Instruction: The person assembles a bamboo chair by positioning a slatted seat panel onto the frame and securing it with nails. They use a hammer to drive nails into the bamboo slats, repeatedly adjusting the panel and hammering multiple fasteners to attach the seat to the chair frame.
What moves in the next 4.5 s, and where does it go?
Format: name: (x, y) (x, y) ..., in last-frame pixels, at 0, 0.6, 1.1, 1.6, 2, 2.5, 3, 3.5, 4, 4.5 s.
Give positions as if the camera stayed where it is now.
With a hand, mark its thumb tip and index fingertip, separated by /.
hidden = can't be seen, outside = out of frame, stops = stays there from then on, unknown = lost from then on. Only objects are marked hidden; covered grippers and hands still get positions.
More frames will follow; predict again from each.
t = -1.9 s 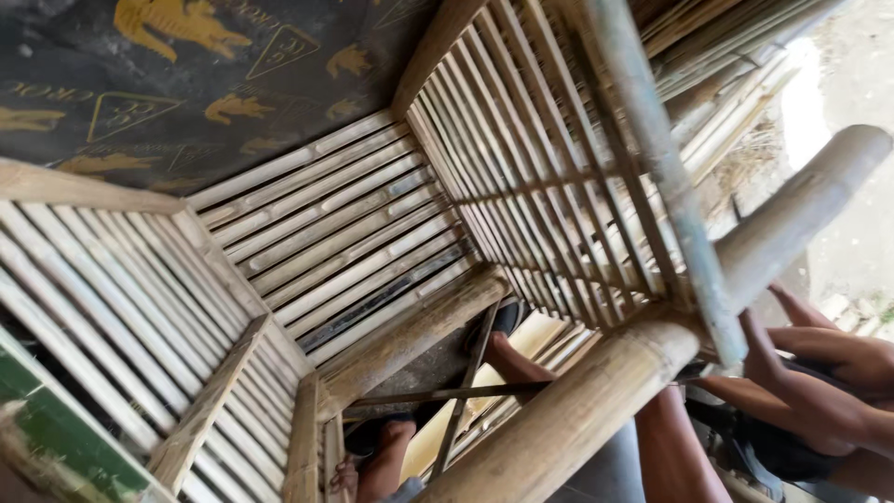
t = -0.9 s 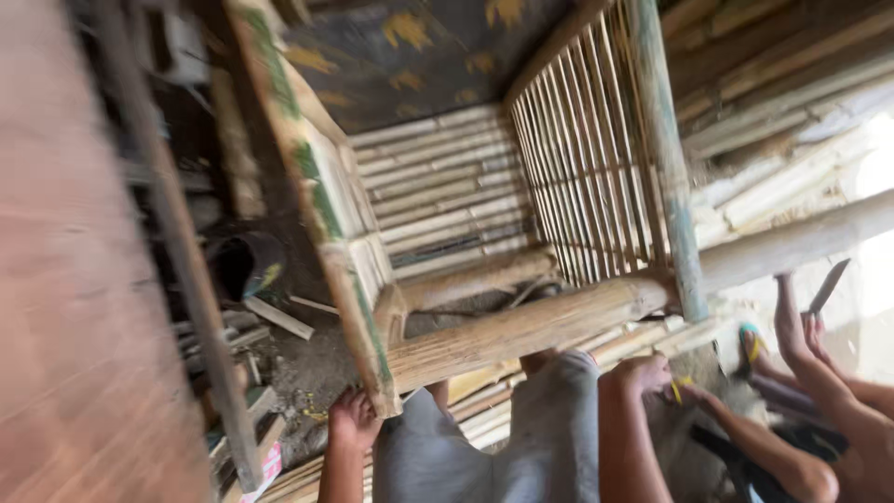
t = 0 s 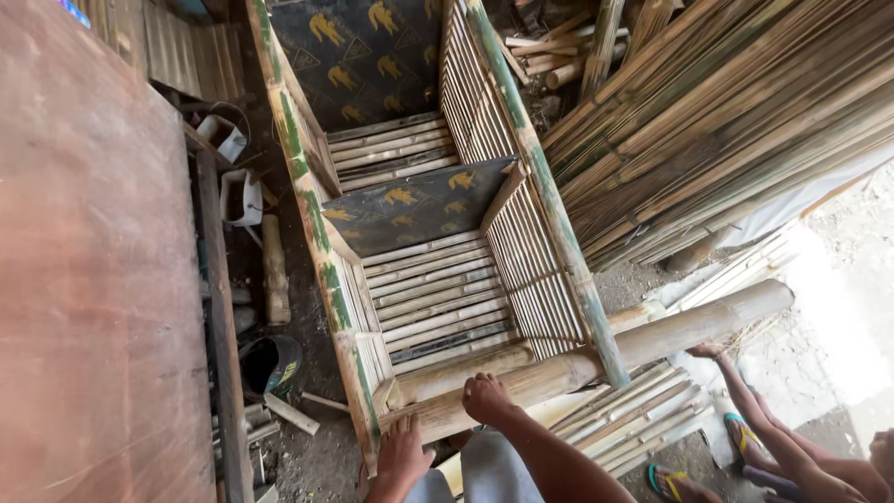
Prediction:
left hand: (429, 449)/(409, 411) (400, 431)/(401, 408) (387, 433)/(386, 425) (413, 399)/(410, 387) (403, 370)/(403, 348) (418, 387)/(419, 363) (462, 389)/(470, 364) outside outside outside
right hand: (460, 390)/(462, 384) (456, 391)/(467, 386) (450, 390)/(462, 391) (421, 368)/(421, 367) (408, 349)/(407, 349) (426, 370)/(422, 364) (489, 371)/(479, 358) outside outside outside

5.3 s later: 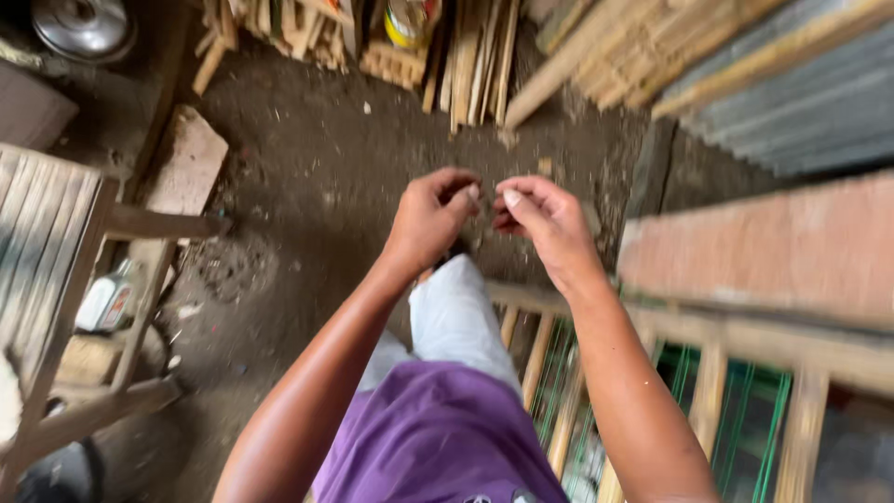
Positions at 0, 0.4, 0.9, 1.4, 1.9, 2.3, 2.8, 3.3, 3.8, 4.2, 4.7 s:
yellow and green Boysen paint can: (409, 20) (409, 20) (419, 10) (480, 16) (520, 51) (518, 69) (515, 56) stops
stack of slatted bamboo panels: (398, 56) (398, 56) (398, 56) (398, 56) (398, 56) (398, 56) (398, 56) outside outside outside (440, 40)
left hand: (469, 192)/(474, 184) (426, 55)/(427, 53) (407, 29)/(400, 18) (468, 55)/(463, 29) (461, 81)/(462, 71) (458, 78)/(459, 72) (405, 23)/(389, 9) (393, 8)/(377, 18) (427, 27)/(398, 21) (418, 23)/(416, 24) (417, 67)/(429, 88)
right hand: (511, 198)/(500, 194) (441, 54)/(437, 54) outside outside (545, 32)/(545, 38) (547, 56)/(554, 59) (429, 20)/(444, 21) (431, 17)/(437, 24) (467, 20)/(457, 26) (463, 23)/(458, 29) (475, 48)/(472, 59)

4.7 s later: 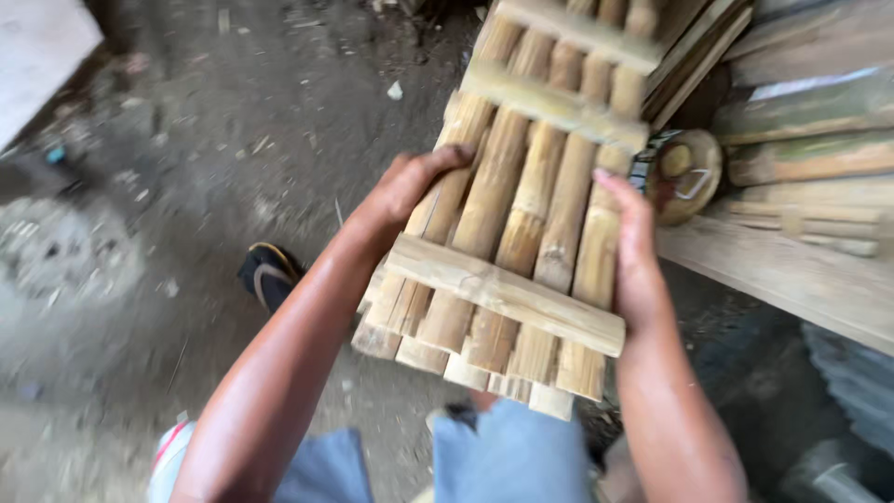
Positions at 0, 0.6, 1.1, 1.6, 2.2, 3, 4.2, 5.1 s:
stack of slatted bamboo panels: (534, 168) outside outside outside outside outside outside outside
left hand: (459, 153)/(469, 183) outside outside outside outside outside outside outside
right hand: (603, 169)/(582, 169) outside unknown

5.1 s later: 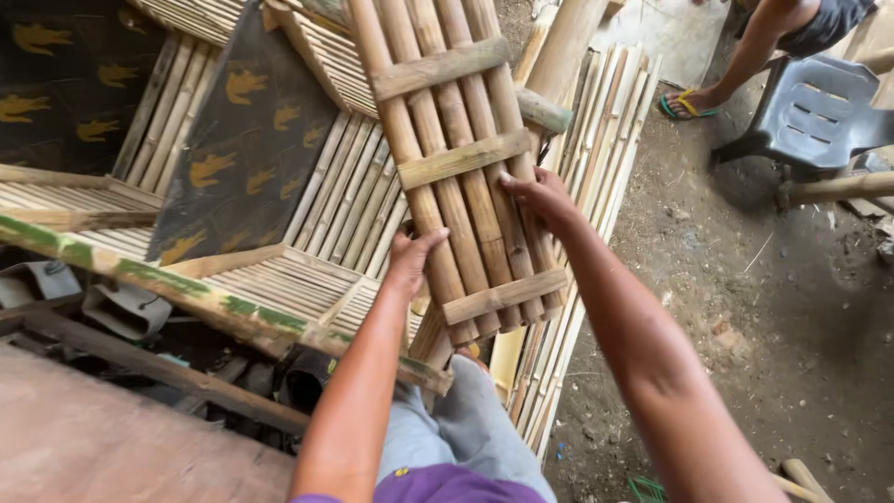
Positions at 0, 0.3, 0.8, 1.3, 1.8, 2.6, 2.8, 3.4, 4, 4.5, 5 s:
white plastic container of nails: (126, 307) (126, 307) (126, 307) (126, 307) (126, 307) (162, 312) (160, 308) outside (13, 100) (193, 57) (231, 129)
left hand: (447, 229)/(432, 217) (443, 230)/(408, 233) (291, 337)/(286, 319) (158, 375)/(163, 364) (63, 311)/(72, 306) (179, 303)/(178, 304) (177, 295)/(178, 300) outside outside (25, 128)/(42, 143) (222, 142)/(226, 146)
right hand: (497, 175)/(502, 174) (500, 176)/(546, 152) (300, 324)/(296, 318) (121, 363)/(126, 362) outside (62, 277)/(65, 277) (57, 291)/(66, 291) outside (100, 132)/(123, 143) (224, 111)/(227, 109) (262, 163)/(276, 164)

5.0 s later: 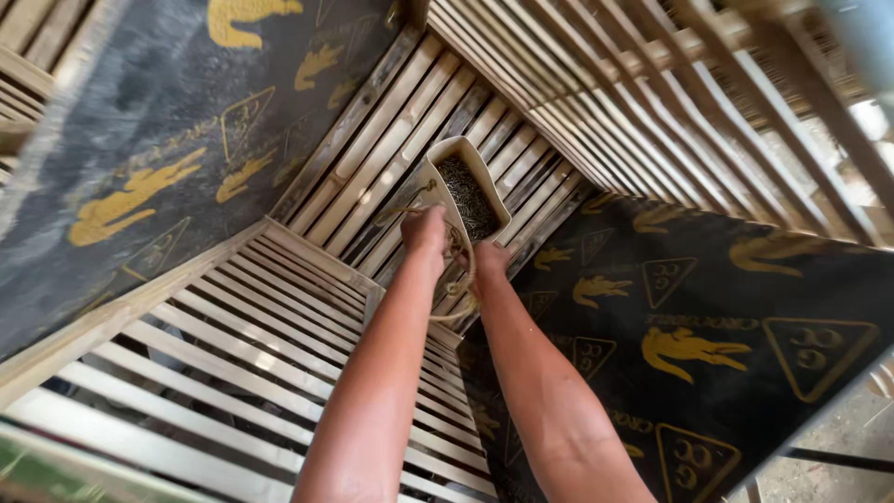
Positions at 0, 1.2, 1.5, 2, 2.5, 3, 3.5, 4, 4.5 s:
left hand: (445, 206)/(446, 210) outside outside outside outside outside outside outside outside
right hand: (477, 237)/(483, 233) outside outside outside outside outside outside outside outside

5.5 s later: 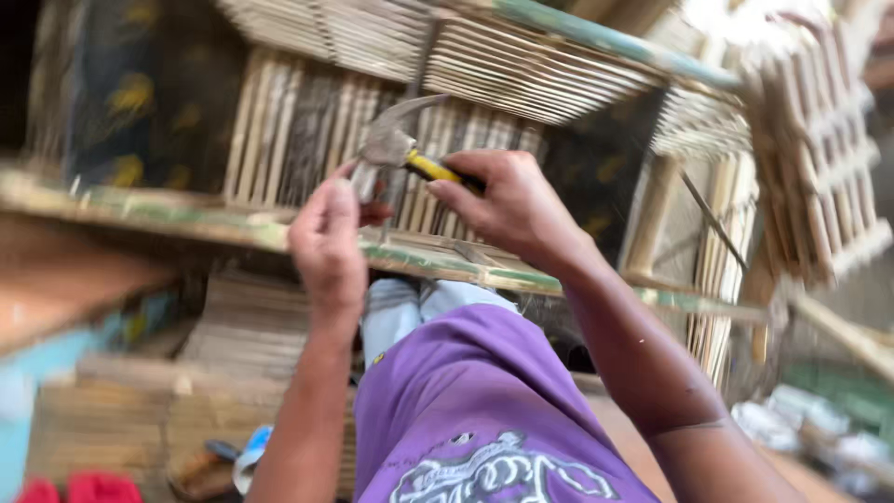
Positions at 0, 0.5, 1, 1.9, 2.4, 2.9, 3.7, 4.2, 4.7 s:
stack of slatted bamboo panels: (817, 154) (817, 154) (817, 154) (817, 154) (817, 154) (817, 154) (817, 154) (817, 154) (763, 174)
claw hammer with yellow and black handle: (433, 169) (692, 299) (888, 452) outside outside outside outside outside outside
left hand: (347, 189)/(360, 168) (603, 248)/(609, 230) (831, 367)/(821, 367) outside outside outside outside (822, 82)/(797, 82) (744, 108)/(705, 123)
right hand: (437, 194)/(444, 179) (628, 296)/(651, 280) (811, 431)/(816, 432) outside outside outside outside outside outside

